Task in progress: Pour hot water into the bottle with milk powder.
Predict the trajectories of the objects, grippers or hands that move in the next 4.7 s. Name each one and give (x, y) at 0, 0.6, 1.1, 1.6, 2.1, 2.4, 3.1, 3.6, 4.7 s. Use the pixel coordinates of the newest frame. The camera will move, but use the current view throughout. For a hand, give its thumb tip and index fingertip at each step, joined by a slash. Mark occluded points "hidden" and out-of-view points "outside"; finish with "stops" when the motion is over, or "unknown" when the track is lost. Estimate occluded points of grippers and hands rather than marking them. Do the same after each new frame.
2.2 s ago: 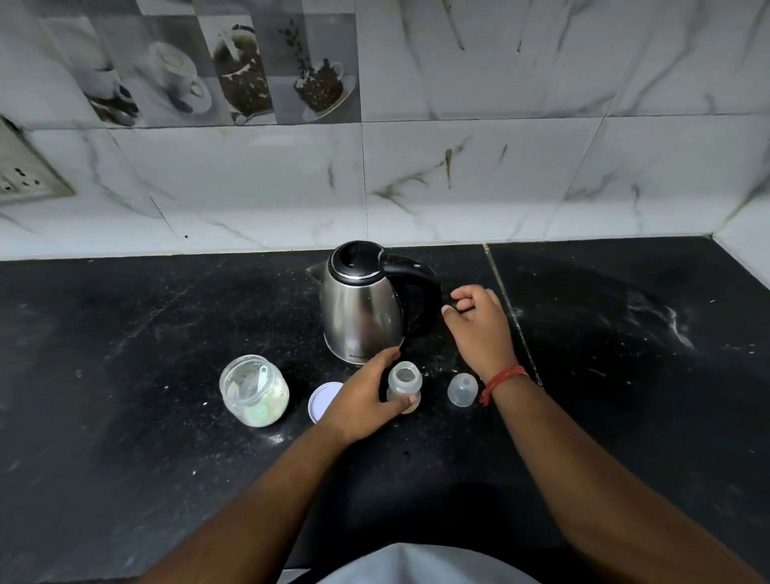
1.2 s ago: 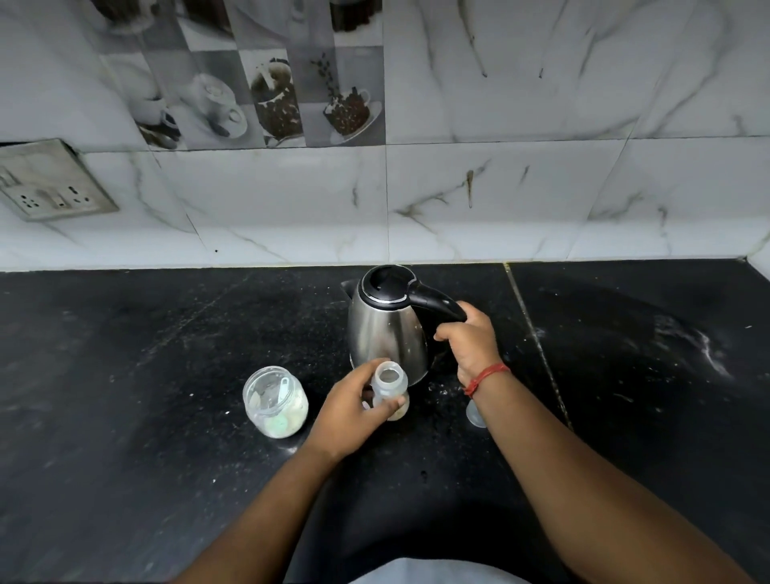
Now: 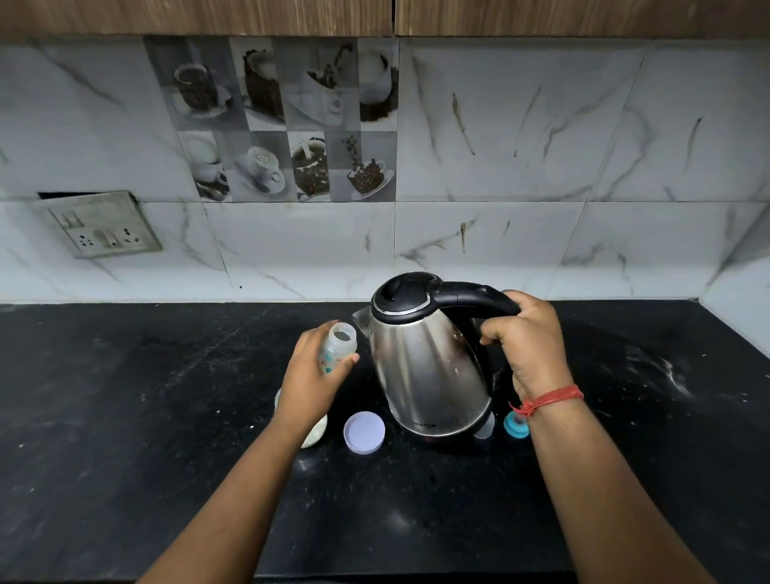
steel electric kettle: (427, 359) (432, 397) (440, 398) (438, 389) (436, 373) (436, 368) (422, 349) (400, 342) (396, 346)
clear baby bottle: (337, 348) (336, 378) (344, 387) (343, 384) (344, 373) (346, 371) (342, 359) (330, 360) (338, 365)
left hand: (355, 356)/(343, 326) (353, 389)/(342, 351) (360, 400)/(351, 362) (359, 397)/(349, 362) (361, 386)/(352, 353) (361, 383)/(352, 351) (358, 369)/(348, 338) (343, 362)/(331, 337) (352, 368)/(340, 341)
right hand: (483, 340)/(484, 325) (480, 360)/(480, 343) (476, 346)/(467, 328) (473, 335)/(469, 327) (468, 320)/(463, 310) (467, 316)/(464, 308) (465, 314)/(462, 301) (451, 335)/(446, 313) (442, 347)/(437, 325)

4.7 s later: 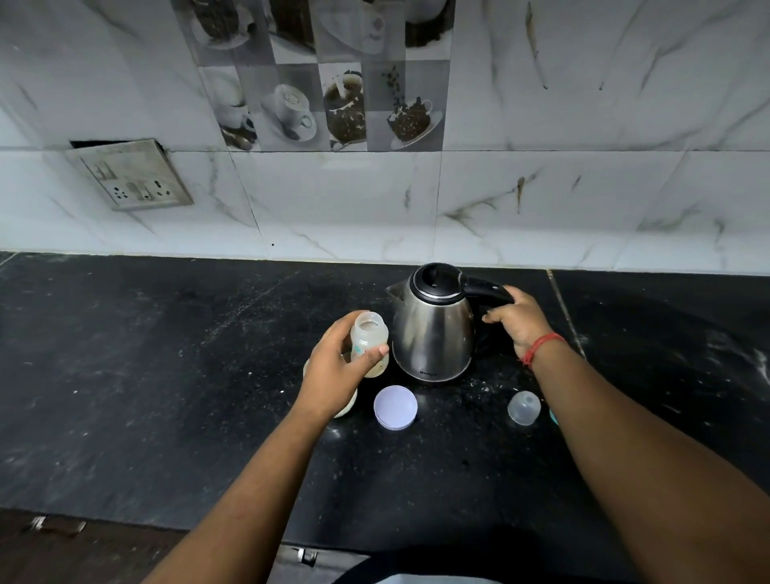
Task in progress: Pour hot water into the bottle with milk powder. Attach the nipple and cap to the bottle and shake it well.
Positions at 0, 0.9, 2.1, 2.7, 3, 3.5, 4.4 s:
steel electric kettle: (434, 325) (427, 302) stops
clear baby bottle: (369, 343) (450, 374) (429, 374) (413, 373) (418, 360) (429, 360) (431, 349)
bottle nipple with blue ring: (553, 417) hidden (443, 348) (429, 350) (424, 330) (437, 330) (442, 315)
left hand: (385, 347)/(372, 317) (465, 383)/(461, 348) (447, 378)/(437, 341) (438, 380)/(430, 345) (429, 358)/(429, 323) (443, 359)/(436, 322) (442, 350)/(440, 314)
right hand: (486, 325)/(482, 300) (534, 401)/(534, 380) (446, 362)/(426, 335) (420, 365)/(420, 329) (407, 345)/(432, 300) (439, 348)/(432, 309) (439, 329)/(439, 297)

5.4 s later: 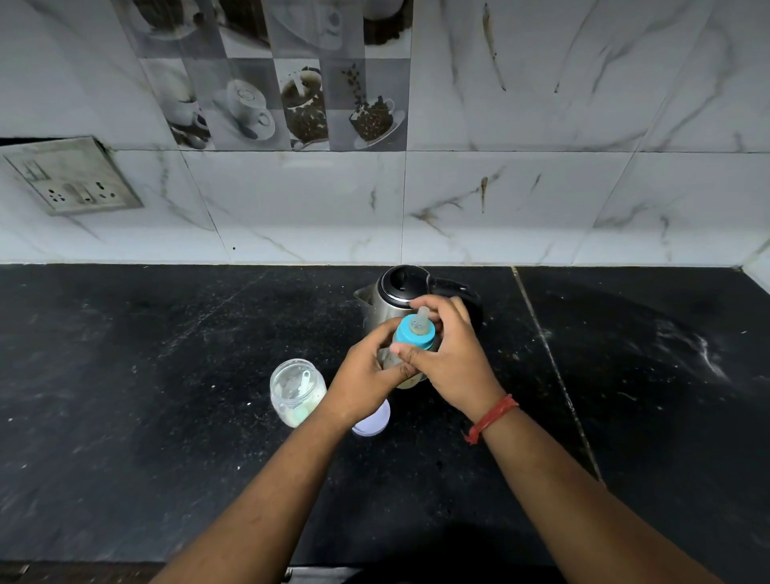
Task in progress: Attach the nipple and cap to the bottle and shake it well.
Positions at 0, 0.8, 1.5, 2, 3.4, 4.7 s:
clear baby bottle: (407, 365) (410, 355) (411, 352) (408, 348) (414, 354) (395, 373)
bottle nipple with blue ring: (416, 331) (418, 325) (422, 319) (414, 313) (424, 304) (404, 344)
left hand: (420, 360)/(415, 321) (426, 355)/(417, 313) (429, 350)/(423, 309) (424, 346)/(417, 306) (429, 331)/(432, 314) (416, 371)/(400, 348)
right hand: (393, 351)/(409, 305) (414, 345)/(414, 281) (413, 344)/(405, 289) (411, 330)/(415, 289) (418, 305)/(401, 280) (479, 412)/(483, 384)

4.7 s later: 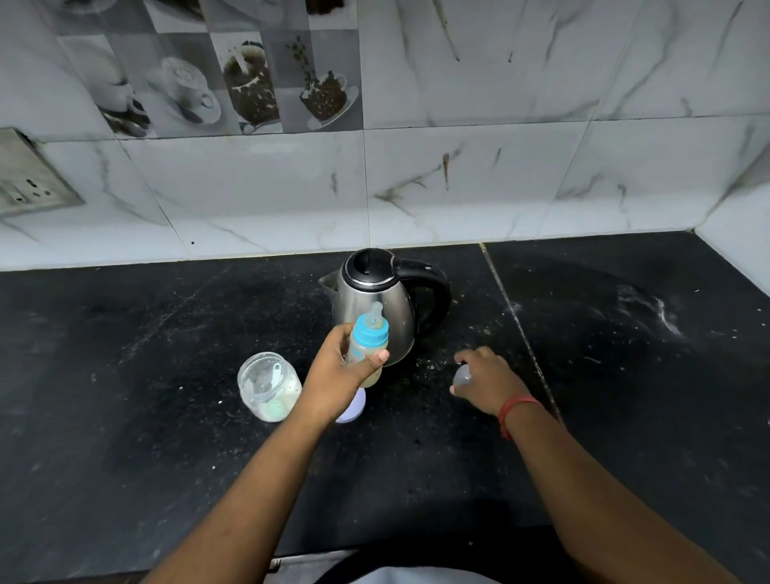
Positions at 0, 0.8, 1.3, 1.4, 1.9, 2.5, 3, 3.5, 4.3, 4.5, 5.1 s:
clear baby bottle: (365, 358) (372, 361) (370, 348) (371, 348) (382, 361) (407, 386) (441, 370) (483, 305) (447, 326) (442, 329) (470, 289)
bottle nipple with blue ring: (372, 328) (384, 335) (385, 329) (385, 330) (389, 326) (412, 339) (455, 323) (537, 285) (483, 288) (474, 288) (521, 270)
clear dome bottle cap: (463, 377) (403, 308) (394, 315) (395, 317) (393, 307) (415, 325) (465, 312) (570, 287) (506, 280) (496, 279) (551, 267)
left hand: (385, 354)/(368, 332) (397, 360)/(381, 336) (400, 351)/(381, 326) (402, 352)/(379, 327) (402, 352)/(389, 334) (415, 357)/(418, 359) (394, 362)/(362, 301) (388, 344)/(350, 285) (385, 339)/(339, 282) (380, 338)/(335, 280) (375, 325)/(332, 270)
right hand: (452, 388)/(456, 361) (395, 321)/(401, 291) (390, 329)/(387, 288) (390, 329)/(390, 287) (405, 326)/(402, 272) (395, 367)/(419, 289) (430, 342)/(462, 278) (499, 280)/(557, 260) (468, 284)/(517, 254) (461, 286)/(510, 252) (483, 266)/(537, 246)

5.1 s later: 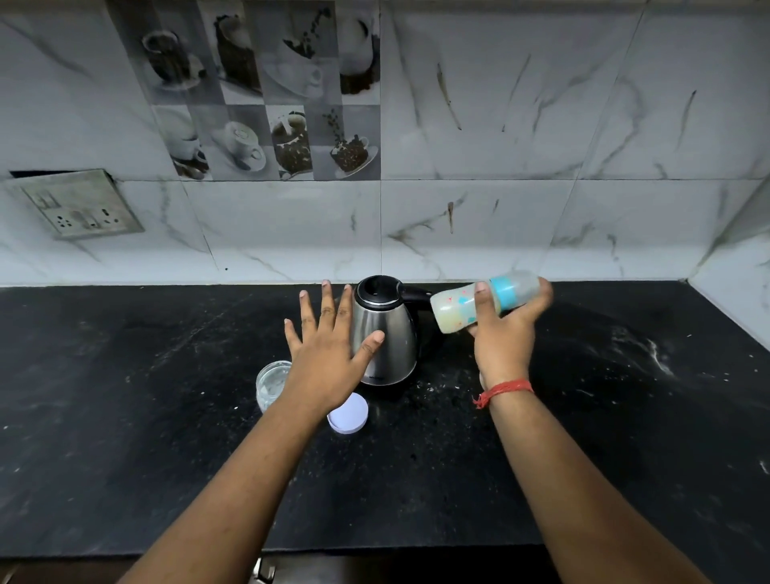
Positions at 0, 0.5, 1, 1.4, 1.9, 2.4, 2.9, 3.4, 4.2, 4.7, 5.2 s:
clear baby bottle: (461, 307) (430, 324) (437, 309) (432, 318) (446, 300) (451, 297) (441, 313) (449, 294) (441, 294) (459, 276) (438, 290)
bottle nipple with blue ring: (503, 293) (456, 292) (468, 280) (457, 284) (483, 275) (488, 270) (470, 281) (483, 263) (471, 263) (499, 256) (466, 257)
clear dome bottle cap: (521, 285) (468, 279) (482, 268) (468, 269) (498, 265) (505, 259) (483, 266) (498, 250) (484, 249) (517, 247) (478, 243)
left hand: (379, 331)/(346, 286) (374, 322)/(342, 277) (378, 319)/(345, 275) (378, 318)/(346, 271) (378, 316)/(346, 268) (378, 313)/(347, 265) (376, 315)/(343, 267) (378, 311)/(348, 264) (376, 305)/(348, 260) (374, 306)/(348, 261) (379, 298)/(354, 252)
right hand: (471, 287)/(517, 274) (445, 287)/(485, 263) (450, 278)/(492, 254) (444, 279)/(482, 253) (461, 271)/(501, 252) (466, 267)/(505, 248) (457, 273)/(501, 250) (465, 259)/(508, 239) (458, 259)/(499, 237) (471, 252)/(514, 236) (457, 253)/(498, 230)

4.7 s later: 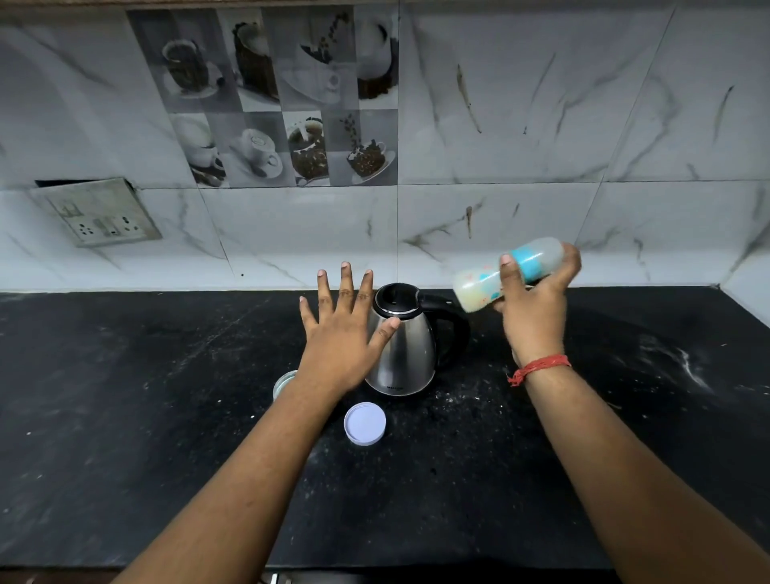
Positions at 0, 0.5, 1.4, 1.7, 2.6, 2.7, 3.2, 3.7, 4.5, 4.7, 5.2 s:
clear baby bottle: (482, 285) (461, 300) (463, 288) (467, 290) (468, 297) (471, 294) (497, 269) (480, 292) (489, 276) (478, 277) (487, 276)
bottle nipple with blue ring: (526, 265) (491, 266) (502, 260) (507, 263) (509, 272) (510, 268) (542, 252) (517, 260) (528, 253) (515, 249) (527, 256)
clear dome bottle cap: (545, 255) (503, 252) (518, 248) (525, 252) (527, 261) (529, 258) (563, 244) (533, 247) (547, 243) (531, 237) (546, 247)
left hand: (395, 317)/(368, 270) (400, 309)/(373, 260) (401, 307)/(373, 259) (398, 304)/(370, 256) (395, 306)/(368, 257) (397, 307)/(368, 257) (399, 310)/(372, 259) (397, 310)/(372, 259) (400, 303)/(376, 255) (401, 302)/(376, 254) (399, 297)/(376, 251)
right hand: (496, 261)/(541, 244) (482, 262)/(524, 238) (482, 257)/(528, 238) (486, 259)/(526, 242) (493, 265)/(531, 250) (495, 265)/(536, 248) (516, 249)/(559, 234) (504, 256)/(542, 234) (504, 253)/(547, 235) (498, 249)/(539, 228) (500, 257)/(541, 238)

